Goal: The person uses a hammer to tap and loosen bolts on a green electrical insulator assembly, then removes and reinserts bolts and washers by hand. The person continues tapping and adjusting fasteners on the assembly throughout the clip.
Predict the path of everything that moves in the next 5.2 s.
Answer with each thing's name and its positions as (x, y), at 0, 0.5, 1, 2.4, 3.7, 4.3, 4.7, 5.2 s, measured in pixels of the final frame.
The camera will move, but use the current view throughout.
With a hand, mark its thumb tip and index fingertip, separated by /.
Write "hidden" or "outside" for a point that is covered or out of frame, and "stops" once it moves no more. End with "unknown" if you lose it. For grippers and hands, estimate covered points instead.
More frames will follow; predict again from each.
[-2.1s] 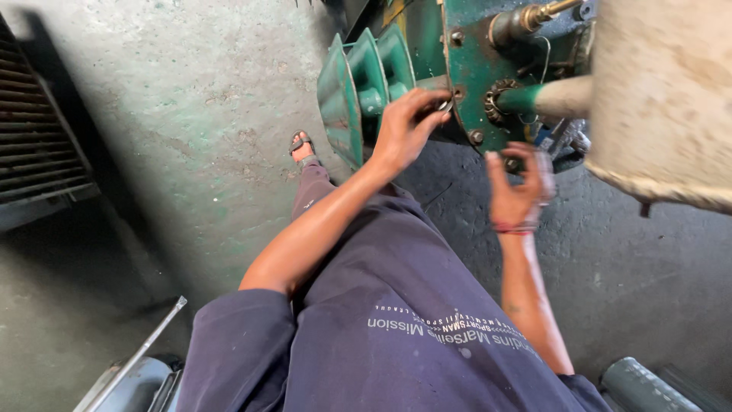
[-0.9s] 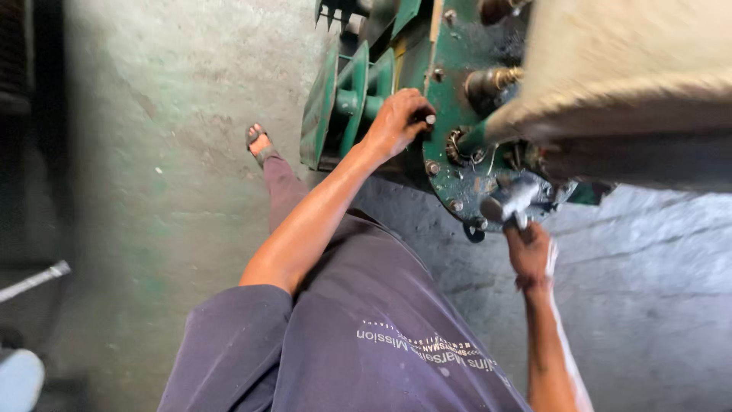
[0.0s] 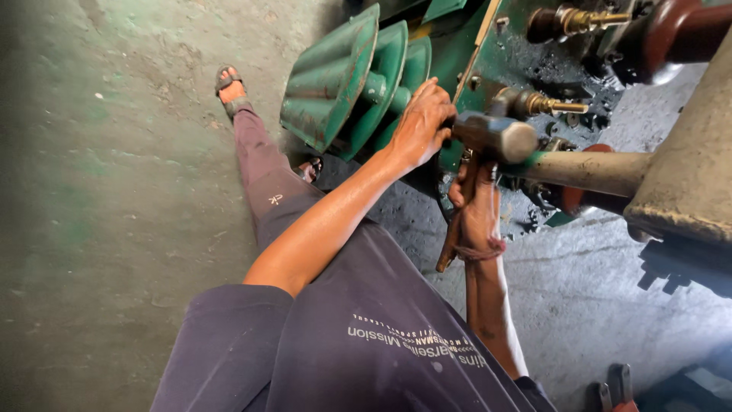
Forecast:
steel hammer with wooden handle: (479, 164) (482, 173) (492, 165) (467, 212) (474, 195) (476, 161) stops
left hand: (450, 135)/(455, 120) (450, 135)/(454, 125) (449, 136)/(450, 127) (438, 140)/(439, 123) (455, 139)/(474, 99) (448, 133)/(467, 94) (445, 131)/(468, 91) (441, 139)/(451, 109)
right hand: (493, 169)/(461, 175) (496, 170)/(469, 177) (499, 165)/(471, 172) (482, 213)/(449, 222) (493, 200)/(460, 204) (496, 158)/(465, 161) (493, 161)/(465, 162) (496, 164)/(470, 158)

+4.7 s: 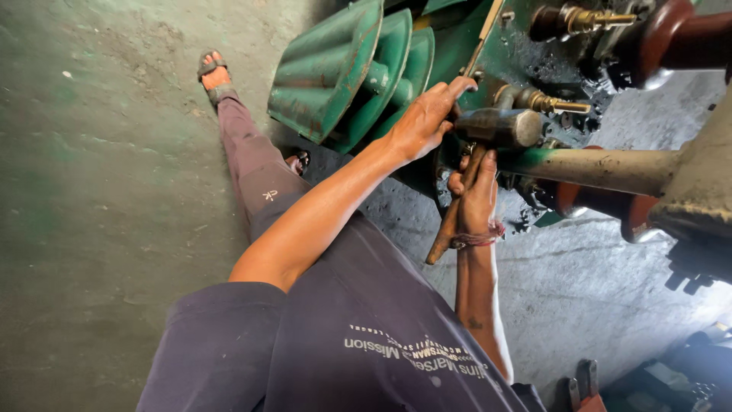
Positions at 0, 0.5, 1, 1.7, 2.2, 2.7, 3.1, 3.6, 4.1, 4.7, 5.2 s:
steel hammer with wooden handle: (479, 153) (479, 154) (496, 159) (480, 147) (477, 145) (489, 151) (473, 156) (470, 152) (475, 154) (477, 150) (484, 151)
left hand: (446, 122)/(473, 80) (443, 129)/(456, 98) (456, 216)/(449, 220) (439, 202)/(436, 216) (442, 128)/(463, 78) (447, 126)/(463, 82) (443, 130)/(456, 89) (438, 129)/(455, 85) (446, 123)/(450, 74) (449, 127)/(455, 79) (443, 143)/(438, 100)
right hand: (494, 153)/(464, 154) (498, 156)/(471, 150) (518, 160)/(486, 153) (499, 143)/(475, 146) (497, 147)/(472, 136) (512, 150)/(489, 143) (492, 153)/(464, 152) (491, 152)/(461, 155) (498, 155)/(472, 148) (504, 153)/(481, 150) (504, 147)/(474, 151)

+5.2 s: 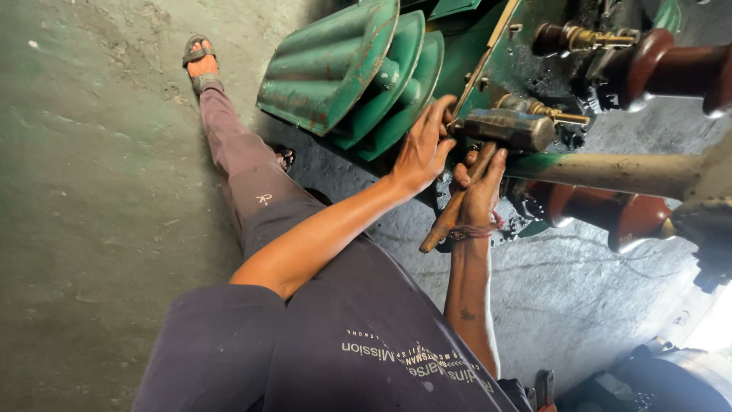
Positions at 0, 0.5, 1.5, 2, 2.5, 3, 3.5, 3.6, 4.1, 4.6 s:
steel hammer with wooden handle: (487, 154) (488, 156) (488, 150) (488, 155) (503, 157) (485, 157) (488, 162) (475, 154) (485, 157) (488, 156)
left hand: (448, 143)/(448, 100) (451, 142)/(448, 123) (445, 136)/(441, 114) (448, 140)/(446, 123) (448, 141)/(446, 125) (443, 150)/(444, 123) (444, 150)/(445, 115) (444, 152)/(443, 114) (436, 135)/(444, 107) (445, 138)/(449, 112)
right hand: (508, 151)/(477, 154) (512, 150)/(488, 149) (507, 147)/(486, 153) (510, 150)/(474, 158) (523, 162)/(499, 155) (508, 155)/(475, 162) (510, 154)/(484, 149) (502, 149)/(480, 145) (500, 149)/(479, 155) (509, 152)/(477, 164)

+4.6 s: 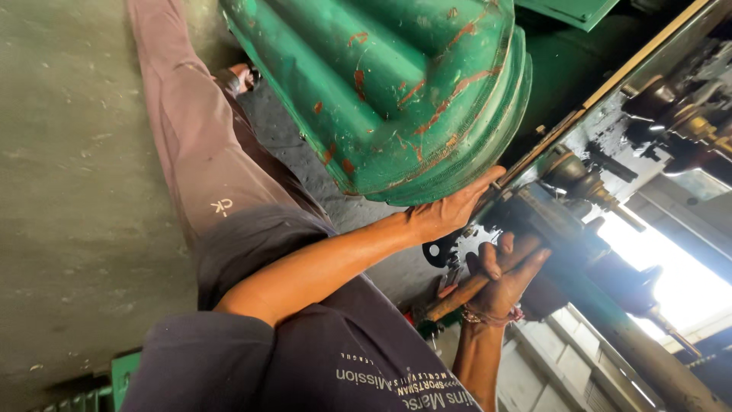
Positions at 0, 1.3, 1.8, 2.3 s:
steel hammer with wooden handle: (528, 245) (525, 232) (533, 273) (508, 242)
right hand: (553, 254)/(512, 247) (551, 243)/(512, 230) (553, 283)/(527, 248) (529, 250)/(498, 235)

